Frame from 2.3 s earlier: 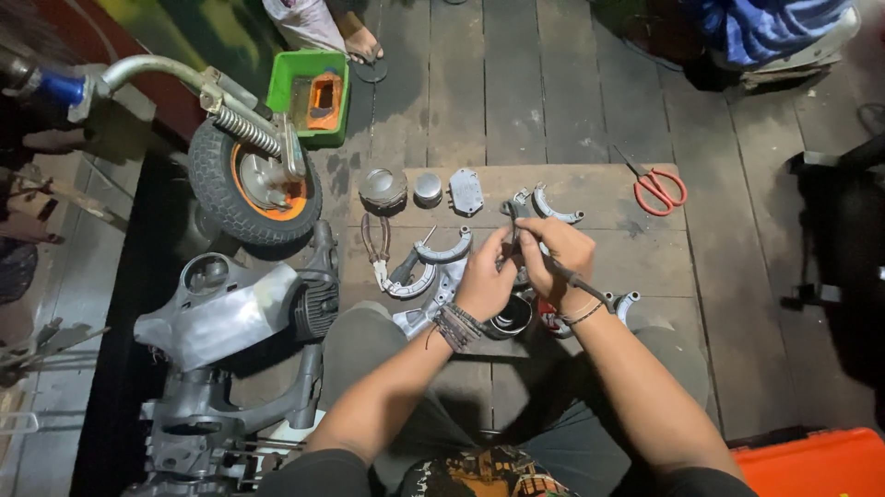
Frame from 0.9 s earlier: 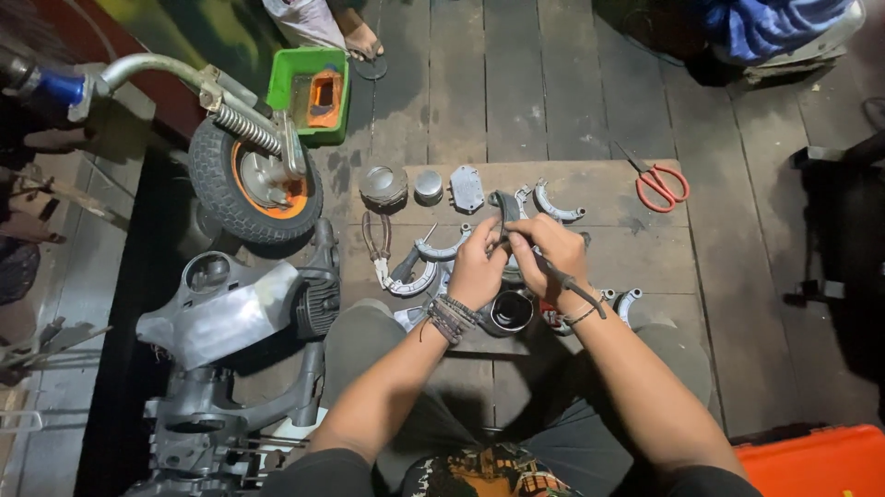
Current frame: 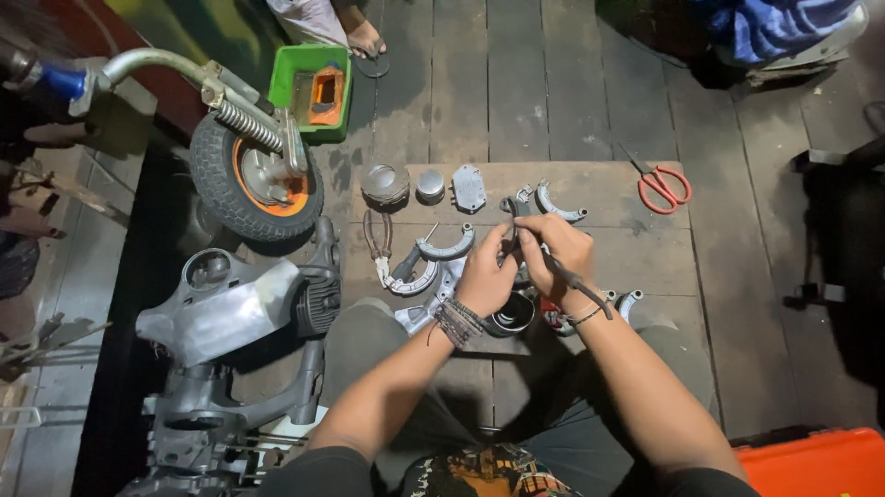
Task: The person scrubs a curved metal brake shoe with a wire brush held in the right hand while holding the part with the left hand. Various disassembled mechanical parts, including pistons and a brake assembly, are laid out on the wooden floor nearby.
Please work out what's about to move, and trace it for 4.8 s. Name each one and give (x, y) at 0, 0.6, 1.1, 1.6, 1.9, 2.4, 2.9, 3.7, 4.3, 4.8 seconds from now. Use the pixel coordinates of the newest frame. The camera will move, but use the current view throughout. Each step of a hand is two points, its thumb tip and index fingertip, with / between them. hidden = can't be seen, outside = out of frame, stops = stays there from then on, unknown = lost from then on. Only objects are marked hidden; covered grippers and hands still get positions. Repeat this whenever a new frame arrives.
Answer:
folded grey sandpaper piece: (516, 214) (511, 214) (511, 211) (518, 214) (511, 212) (513, 212) (518, 213) (524, 213) (522, 215) (526, 233)
right hand: (526, 228)/(513, 222) (522, 230)/(512, 224) (521, 231)/(511, 227) (528, 227)/(516, 223) (523, 231)/(510, 226) (523, 231)/(512, 227) (525, 230)/(513, 222) (532, 229)/(519, 224) (535, 227)/(520, 222) (543, 222)/(528, 216)

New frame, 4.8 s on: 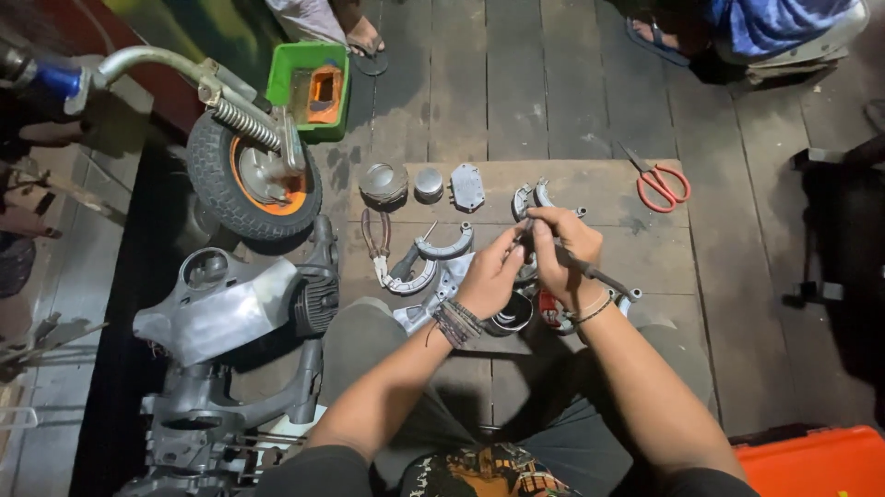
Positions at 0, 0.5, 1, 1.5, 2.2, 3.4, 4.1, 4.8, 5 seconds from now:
folded grey sandpaper piece: (526, 231) (523, 219) (527, 217) (527, 216) (522, 213) (524, 217) (518, 213) (512, 214) (523, 218)
left hand: (519, 252)/(526, 225) (514, 252)/(525, 209) (515, 248)/(520, 212) (514, 248)/(519, 215) (513, 247)/(512, 215) (518, 253)/(518, 221) (512, 246)/(510, 214) (508, 245)/(503, 217) (515, 252)/(517, 218)

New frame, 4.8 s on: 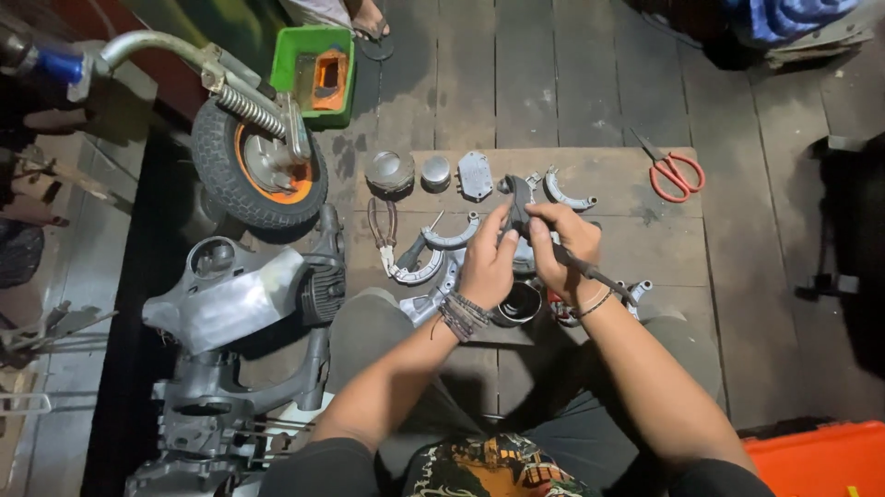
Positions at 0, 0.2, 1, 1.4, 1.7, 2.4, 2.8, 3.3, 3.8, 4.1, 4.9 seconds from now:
long dark curved metal lever: (573, 260) (581, 256) (585, 261) (568, 285) (586, 285) (581, 285) (573, 281) (577, 283) (578, 286) (570, 293) (580, 286)
folded grey sandpaper piece: (519, 203) (529, 207) (536, 226) (511, 236) (524, 243) (532, 230) (526, 229) (527, 228) (529, 228) (521, 229) (529, 233)
left hand: (514, 234)/(509, 206) (521, 241)/(524, 207) (527, 257)/(528, 229) (509, 258)/(511, 230) (517, 266)/(519, 238) (522, 258)/(526, 227) (518, 259)/(521, 230) (518, 262)/(522, 231) (517, 262)/(522, 230) (511, 258)/(513, 226) (518, 263)/(525, 230)
right hand: (540, 216)/(527, 210) (554, 211)/(539, 202) (557, 230)/(543, 221) (530, 253)/(519, 245) (543, 246)/(530, 240) (552, 238)/(538, 229) (548, 240)/(532, 231) (553, 237)/(538, 230) (551, 239)/(536, 231) (541, 244)/(528, 239) (553, 235)/(540, 229)

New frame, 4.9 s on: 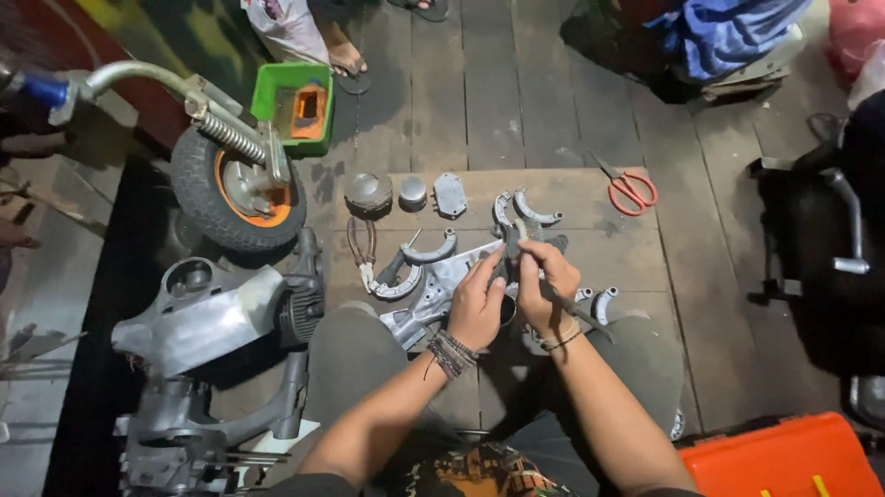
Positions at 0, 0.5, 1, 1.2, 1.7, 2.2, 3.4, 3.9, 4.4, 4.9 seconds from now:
long dark curved metal lever: (556, 295) (560, 289) (555, 294) (555, 293) (547, 295) (542, 295) (547, 292) (554, 287) (546, 289) (537, 291)
folded grey sandpaper piece: (509, 250) (517, 254) (510, 254) (509, 252) (499, 245) (494, 242) (499, 255) (509, 262) (498, 259) (477, 231)
left hand: (499, 277)/(504, 247) (506, 280)/(510, 254) (502, 279)/(504, 251) (497, 275)/(501, 249) (495, 271)/(496, 244) (489, 269)/(489, 244) (494, 274)/(498, 257) (501, 282)/(507, 266) (490, 274)/(495, 256) (467, 252)/(471, 227)
right hand: (530, 250)/(518, 245) (534, 249)/(521, 242) (530, 251)/(515, 245) (528, 251)/(514, 245) (519, 257)/(505, 251) (514, 259)/(500, 254) (515, 253)/(505, 246) (526, 249)/(514, 241) (510, 252)/(505, 244) (502, 263)/(502, 243)

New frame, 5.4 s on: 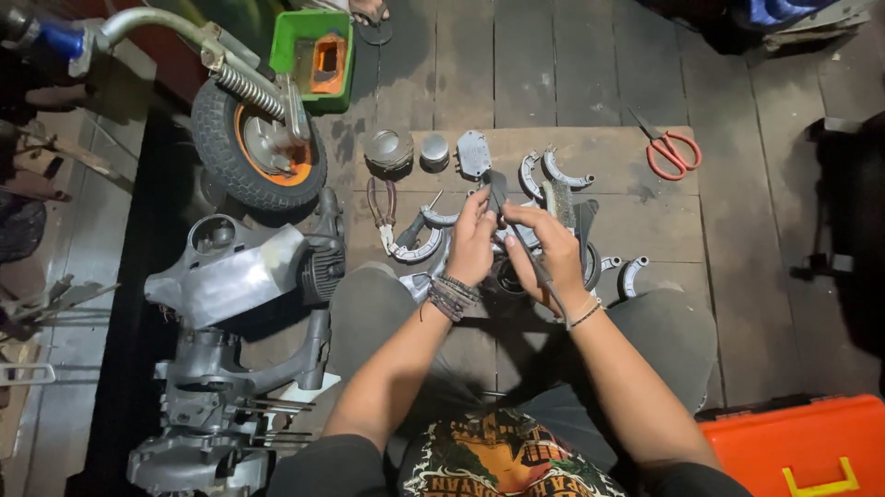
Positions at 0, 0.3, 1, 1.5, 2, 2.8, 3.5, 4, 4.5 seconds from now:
long dark curved metal lever: (534, 262) (548, 266) (554, 263) (549, 265) (552, 263) (546, 265) stops
left hand: (489, 214)/(494, 189) (492, 218)/(500, 195) (498, 227)/(503, 201) (495, 221)/(497, 195) (498, 231)/(505, 205) (498, 230)/(506, 205) (495, 230)/(504, 204) (495, 228)/(502, 204) (491, 223)/(495, 197)
right hand: (508, 234)/(504, 212) (517, 229)/(510, 213) (525, 222)/(517, 210) (519, 227)/(510, 215) (525, 221)/(517, 210) (519, 224)/(510, 217) (514, 231)/(505, 224) stops

